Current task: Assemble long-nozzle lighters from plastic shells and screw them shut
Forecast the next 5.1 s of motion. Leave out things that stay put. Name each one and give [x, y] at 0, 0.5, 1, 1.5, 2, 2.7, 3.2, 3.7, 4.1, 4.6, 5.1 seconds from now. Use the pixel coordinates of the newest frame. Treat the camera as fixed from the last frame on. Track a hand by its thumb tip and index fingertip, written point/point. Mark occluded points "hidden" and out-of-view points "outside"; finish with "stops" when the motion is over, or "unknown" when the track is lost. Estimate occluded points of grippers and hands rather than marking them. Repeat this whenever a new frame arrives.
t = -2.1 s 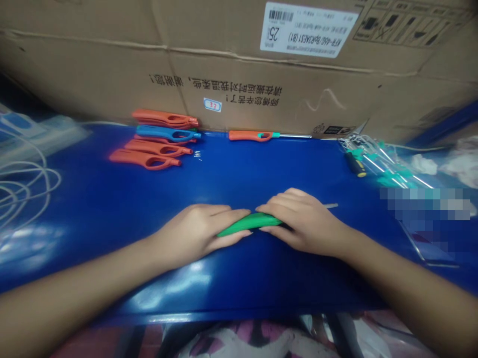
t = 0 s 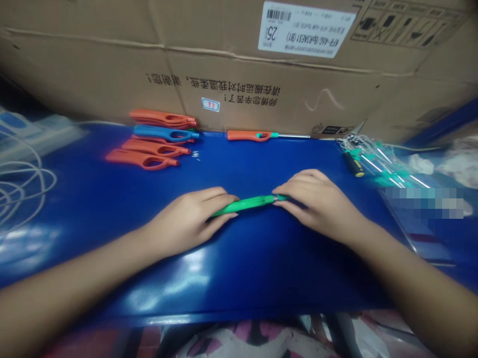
green long-nozzle lighter: [252, 203] [246, 209] [243, 215] [244, 220] [252, 214] [251, 210] [258, 194] [260, 198] [263, 203] [256, 203] [256, 203]
black and yellow screwdriver: [353, 164] [353, 164] [353, 164] [353, 164] [353, 164] [353, 164] [353, 164] [350, 161] [344, 148] [250, 184] [235, 169]
left hand: [234, 216]/[242, 205] [240, 221]/[234, 222] [243, 228]/[231, 234] [242, 232]/[237, 233] [243, 228]/[253, 211] [240, 221]/[239, 209] [230, 205]/[235, 187] [230, 206]/[236, 189] [231, 204]/[235, 186] [191, 169]/[193, 157] [195, 172]/[198, 158]
right hand: [277, 203]/[272, 196] [273, 212]/[267, 207] [272, 218]/[268, 214] [273, 218]/[272, 218] [274, 210]/[273, 211] [275, 208]/[273, 205] [296, 189]/[285, 186] [346, 168]/[357, 160] [347, 150]/[335, 145] [265, 190]/[254, 175] [248, 172]/[242, 167]

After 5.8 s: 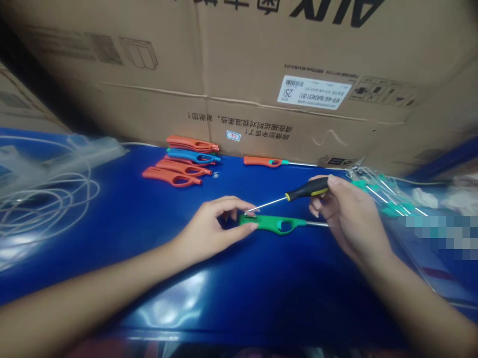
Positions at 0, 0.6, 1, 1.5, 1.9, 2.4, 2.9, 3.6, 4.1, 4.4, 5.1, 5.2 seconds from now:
green long-nozzle lighter: [275, 224] [277, 222] [277, 222] [277, 222] [277, 222] [281, 227] [285, 241] stops
black and yellow screwdriver: [306, 190] [311, 191] [309, 193] [310, 215] [305, 211] [334, 201] [315, 212] [312, 218] [309, 221] [300, 217] [294, 217] [301, 220]
left hand: [256, 225]/[257, 214] [257, 221]/[258, 223] [256, 227]/[259, 225] [257, 247]/[260, 251] [261, 249]/[261, 250] [252, 236]/[260, 221] [263, 260]/[270, 236] stops
right hand: [327, 176]/[311, 183] [330, 176]/[317, 182] [327, 179]/[313, 184] [323, 213]/[304, 196] [296, 221]/[292, 189] [320, 204]/[345, 168] [299, 216]/[319, 182] [294, 226]/[315, 190] [291, 231]/[316, 194] [288, 227]/[291, 187] [285, 216]/[277, 187] [285, 216]/[282, 187]

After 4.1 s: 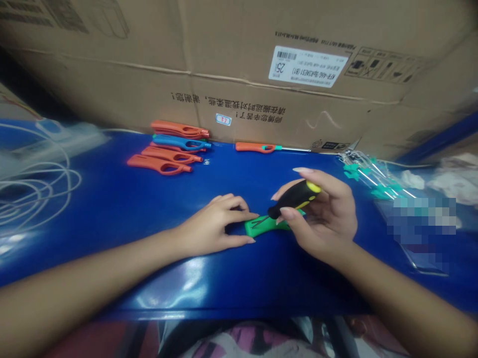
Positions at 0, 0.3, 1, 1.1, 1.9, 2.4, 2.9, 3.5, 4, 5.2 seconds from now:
black and yellow screwdriver: [293, 198] [284, 192] [278, 191] [284, 193] [278, 194] [279, 197] [276, 192] [282, 199] [275, 200] [287, 210]
right hand: [279, 212]/[303, 172] [276, 208]/[277, 165] [272, 197]/[263, 166] [272, 197]/[268, 165] [281, 199]/[263, 160] [271, 206]/[264, 179] [279, 195]/[264, 162] [272, 205]/[261, 175] [277, 204]/[257, 177] [265, 212]/[266, 192]

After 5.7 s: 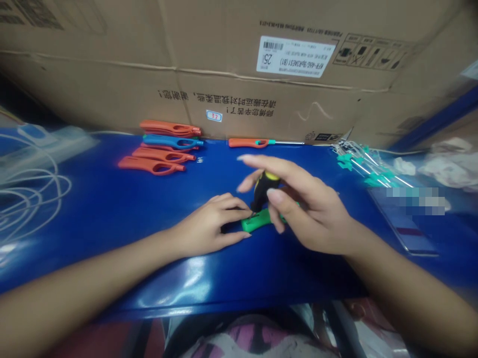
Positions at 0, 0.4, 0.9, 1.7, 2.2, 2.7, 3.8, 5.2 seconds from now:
green long-nozzle lighter: [263, 219] [268, 217] [267, 219] [262, 224] [275, 216] [270, 218] [258, 199] [259, 149]
black and yellow screwdriver: [264, 189] [263, 193] [264, 195] [262, 205] [263, 207] [266, 193] [321, 168] [348, 180]
left hand: [248, 235]/[257, 222] [248, 236]/[257, 221] [248, 235]/[256, 220] [251, 234]/[253, 225] [250, 231]/[251, 226] [251, 233]/[255, 222] [230, 212]/[236, 197] [233, 157]/[233, 152]
right hand: [269, 195]/[243, 168] [265, 197]/[245, 178] [260, 194]/[253, 184] [265, 207]/[241, 198] [243, 223]/[239, 194] [259, 206]/[241, 171] [310, 165]/[306, 164] [324, 169]/[322, 164]

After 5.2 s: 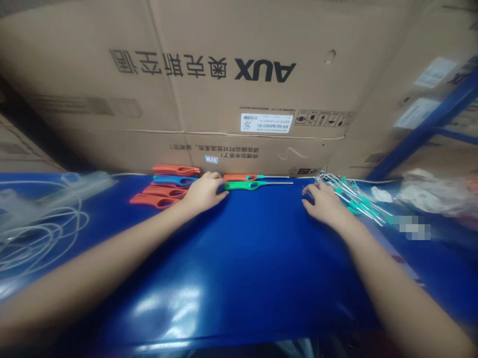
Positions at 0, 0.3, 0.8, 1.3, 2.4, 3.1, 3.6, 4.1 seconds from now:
orange lighter shell half: [176, 168] [176, 168] [183, 171] [232, 226] [247, 252] stops
orange lighter shell half: [176, 171] [176, 171] [183, 173] [232, 230] [241, 231] stops
left hand: [226, 191]/[226, 187] [202, 194]/[196, 198] [186, 174]/[185, 174] [230, 232]/[228, 233] [231, 239]/[235, 226] [224, 253]/[239, 241] [226, 246]/[236, 240] [235, 265]/[242, 240]
right hand: [305, 200]/[304, 195] [290, 211]/[277, 210] [276, 215]/[269, 210] [257, 233]/[247, 219] [269, 235]/[276, 242] [259, 243]/[258, 242] stops

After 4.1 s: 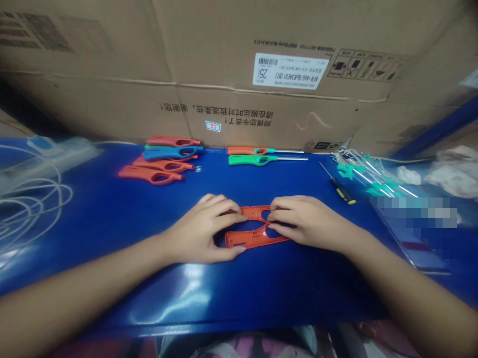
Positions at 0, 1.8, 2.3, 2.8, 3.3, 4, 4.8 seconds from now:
orange lighter shell half: [254, 238] [256, 230] [253, 228] [241, 218] stops
orange lighter shell half: [252, 213] [253, 208] [251, 207] [241, 197] stops
metal nozzle assembly with wires: hidden [369, 176] [342, 177] [303, 178] [276, 204] [275, 203] [275, 215]
left hand: [243, 249]/[251, 223] [241, 237]/[252, 224] [239, 236]/[249, 223] [227, 225]/[237, 216] [236, 227]/[238, 209] [231, 210]/[234, 211] [232, 212]/[239, 207]
right hand: [272, 226]/[270, 225] [363, 178]/[370, 175] unknown

